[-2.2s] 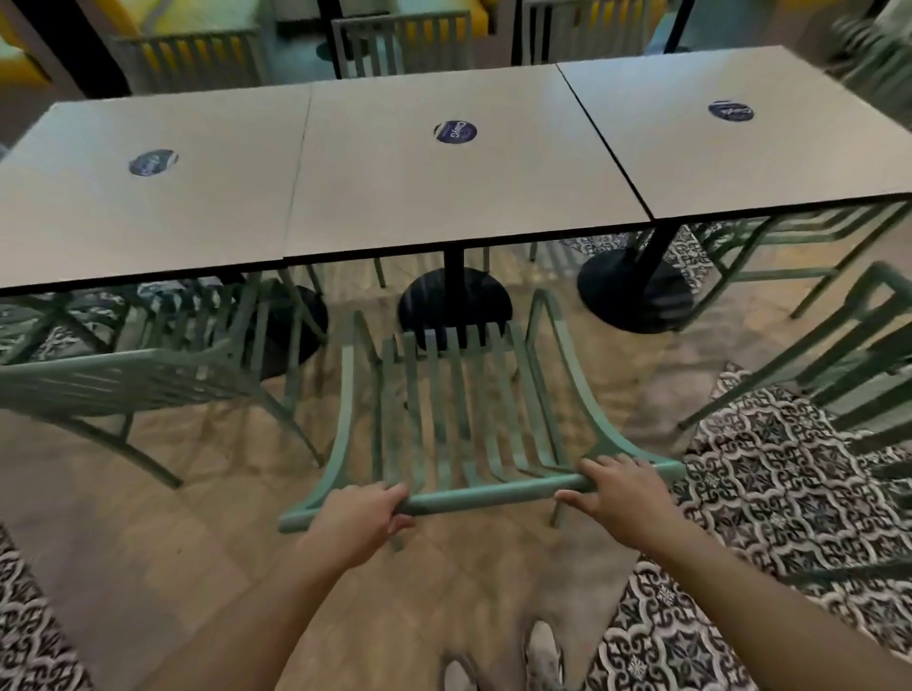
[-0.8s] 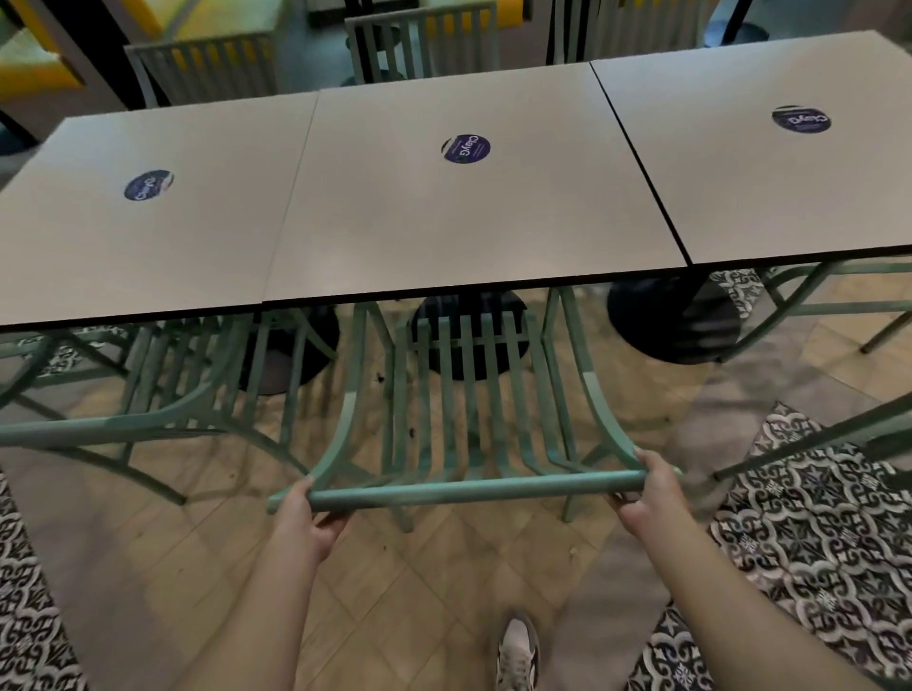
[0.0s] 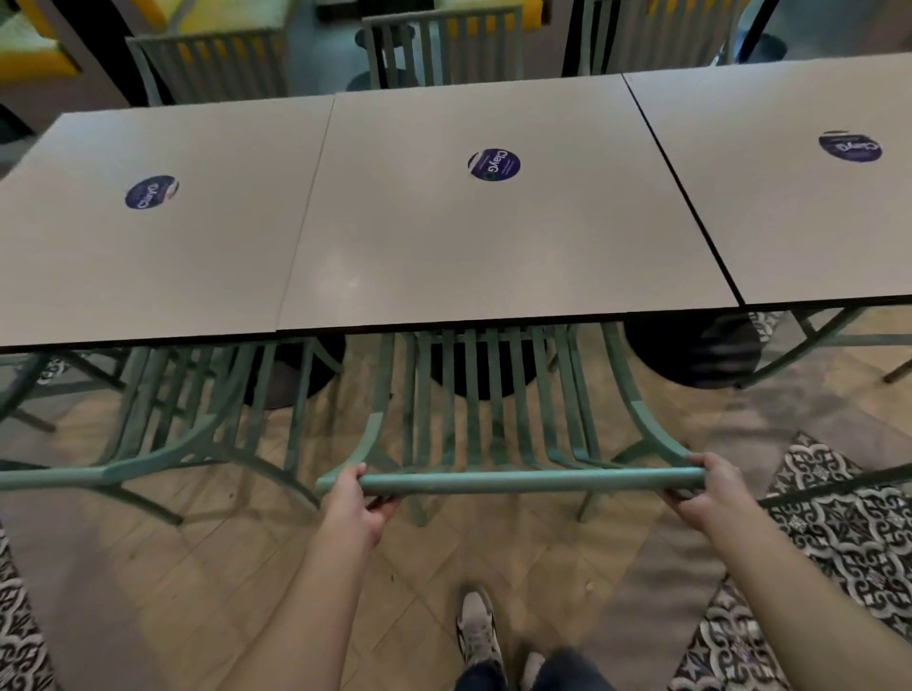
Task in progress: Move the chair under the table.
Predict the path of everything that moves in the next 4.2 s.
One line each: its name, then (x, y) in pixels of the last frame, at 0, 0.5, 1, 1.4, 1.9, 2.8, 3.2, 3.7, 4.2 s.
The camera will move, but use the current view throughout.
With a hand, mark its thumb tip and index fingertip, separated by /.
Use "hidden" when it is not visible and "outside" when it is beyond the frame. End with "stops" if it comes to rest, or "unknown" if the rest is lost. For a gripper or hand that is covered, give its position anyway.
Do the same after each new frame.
green slatted armchair: (496, 413) (494, 405) (493, 408) (492, 404) (560, 419) stops
green slatted armchair: (869, 482) (869, 482) (869, 482) (869, 482) (869, 482) (869, 482) outside outside outside
left hand: (373, 464)/(369, 475) (371, 443)/(365, 461) (370, 446)/(364, 463) (367, 446)/(365, 462) (430, 430)/(407, 401) outside outside outside outside
right hand: (681, 459)/(677, 462) (677, 431)/(676, 436) (675, 432)/(672, 439) (675, 432)/(672, 440) (718, 447)/(751, 454) outside outside outside outside

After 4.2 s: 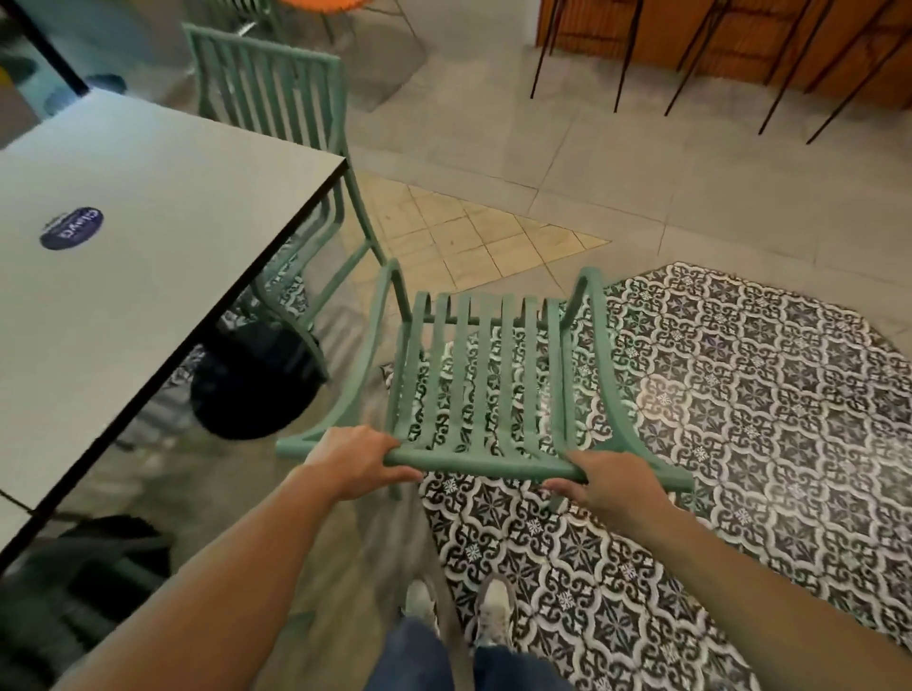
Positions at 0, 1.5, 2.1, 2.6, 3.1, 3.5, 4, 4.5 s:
green slatted armchair: (487, 392) (368, 480) (364, 488) (368, 478) (371, 468) (333, 463) (302, 458) (301, 456)
left hand: (427, 477)/(394, 467) (421, 580)/(382, 624) outside outside (351, 667)/(361, 657) (309, 657)/(317, 648) (250, 653)/(262, 647) (257, 640)/(263, 639)
right hand: (546, 484)/(556, 468) (495, 472)/(494, 451) (509, 363)/(514, 378) (498, 367)/(503, 370) (483, 354)/(487, 359) (446, 349)/(451, 350) (415, 352)/(420, 353) (415, 348)/(418, 349)

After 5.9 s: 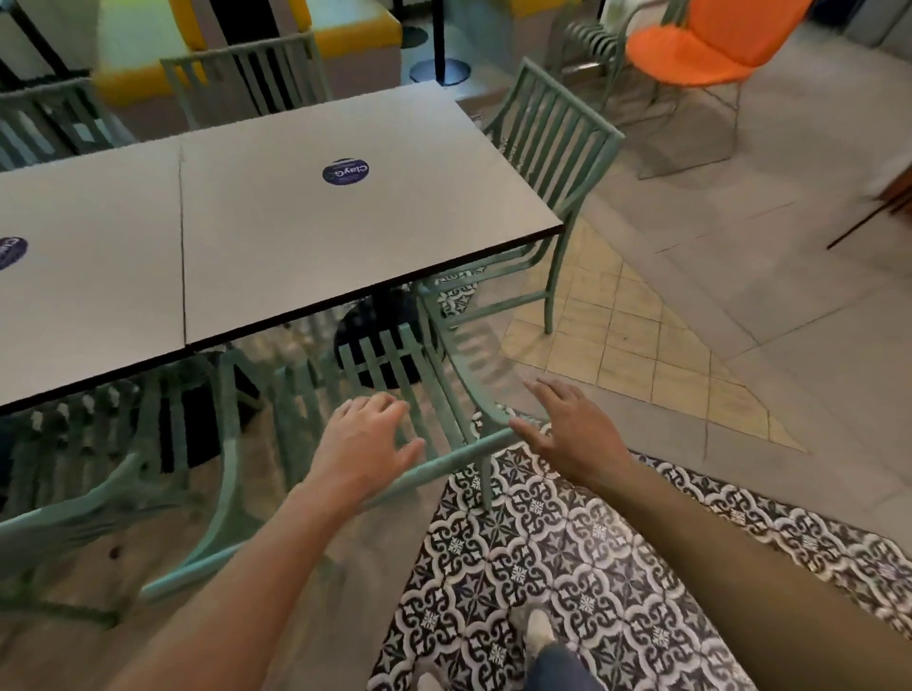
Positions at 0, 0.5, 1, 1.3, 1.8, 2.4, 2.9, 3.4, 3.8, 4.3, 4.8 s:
green slatted armchair: (539, 178) (539, 178) (539, 178) (539, 178) (539, 178) (539, 178) (519, 163) (526, 160) (525, 155) (548, 155) (576, 146)
left hand: (427, 434)/(413, 396) (633, 267)/(610, 248) (668, 187)/(649, 183) (662, 130)/(643, 129) (631, 92)/(611, 95) (573, 98)/(547, 105) (574, 101)/(558, 115) (580, 99)/(583, 121) (581, 101)/(586, 113) (612, 96)/(609, 117) (640, 84)/(635, 108)
right hand: (509, 417)/(522, 371) (713, 262)/(718, 233) (735, 177)/(731, 165) (724, 120)/(719, 111) (663, 76)/(646, 72) (577, 75)/(557, 75) (562, 89)/(545, 99) (565, 85)/(550, 89) (572, 76)/(551, 89) (596, 79)/(576, 90) (626, 66)/(601, 82)

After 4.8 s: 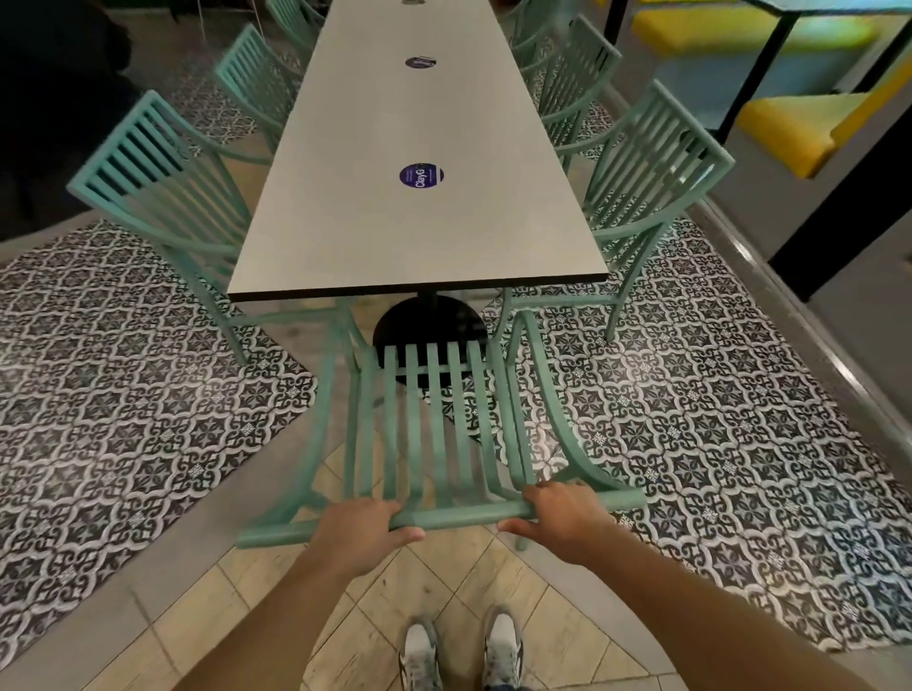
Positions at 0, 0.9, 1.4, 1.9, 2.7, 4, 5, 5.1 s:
green slatted armchair: (432, 442) (435, 449) (435, 448) (435, 450) (436, 453) (674, 188) stops
left hand: (427, 528)/(402, 517) (278, 525)/(279, 526) (276, 530)/(274, 535) (276, 534)/(274, 539) (271, 531)/(263, 541) (848, 299)/(819, 274) (831, 120)/(809, 118) (819, 109)/(797, 107)
right hand: (495, 523)/(527, 504) (602, 490)/(598, 489) (604, 496)/(607, 501) (605, 502)/(603, 502) (613, 502)/(618, 509) (911, 302)/(911, 277) (874, 112)/(868, 101) (859, 102)/(850, 90)

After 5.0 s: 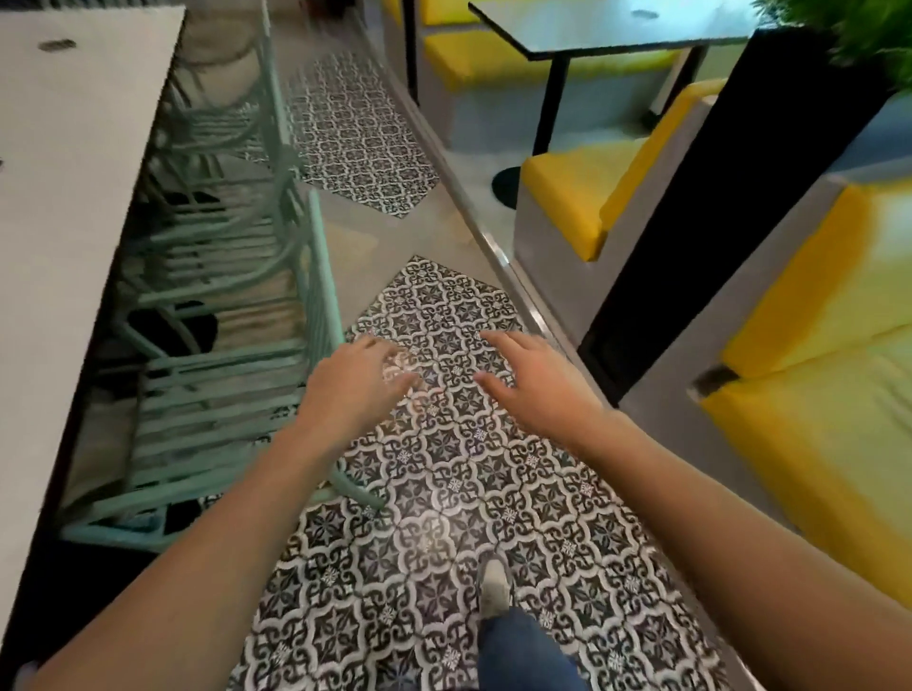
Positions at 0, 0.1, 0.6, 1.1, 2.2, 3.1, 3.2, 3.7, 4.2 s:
green slatted armchair: (242, 385) (242, 385) (242, 385) (258, 346) (261, 408) (261, 449) (261, 451) (243, 466) (221, 483)
left hand: (420, 370)/(402, 347) (419, 329)/(400, 312) (350, 272)/(329, 274) (314, 277)/(294, 300) (336, 325)/(327, 361) (323, 461)/(344, 455) (315, 441)/(331, 439) (284, 457)/(300, 462) (220, 495)/(239, 493)
right hand: (471, 369)/(480, 325) (466, 326)/(468, 288) (362, 242)/(347, 224) (308, 263)/(280, 264) (326, 288)/(318, 296) (291, 254)/(302, 246) (294, 262)/(306, 270) (277, 274)/(285, 277) (233, 285)/(242, 288)

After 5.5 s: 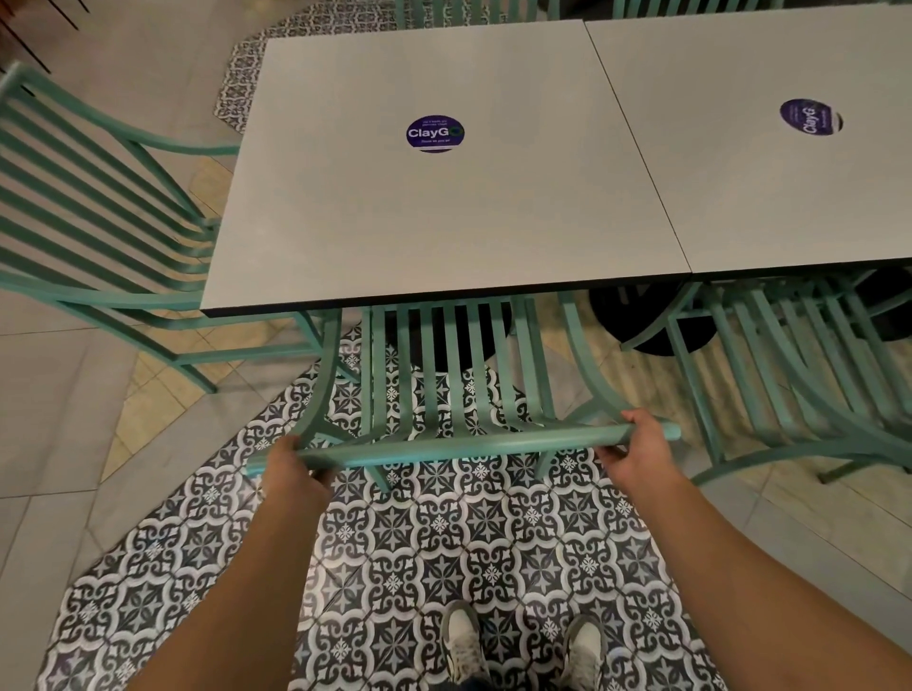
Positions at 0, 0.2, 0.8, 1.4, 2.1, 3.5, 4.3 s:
green slatted armchair: (456, 392) (456, 392) (471, 327) stops
green slatted armchair: (801, 382) (801, 382) (801, 382) (801, 382) (880, 374) outside outside
left hand: (309, 431)/(311, 445) (312, 431)/(312, 447) (563, 448)/(547, 458) outside outside outside outside
right hand: (614, 412)/(617, 422) (613, 412)/(616, 423) (777, 483)/(746, 485) outside outside outside outside

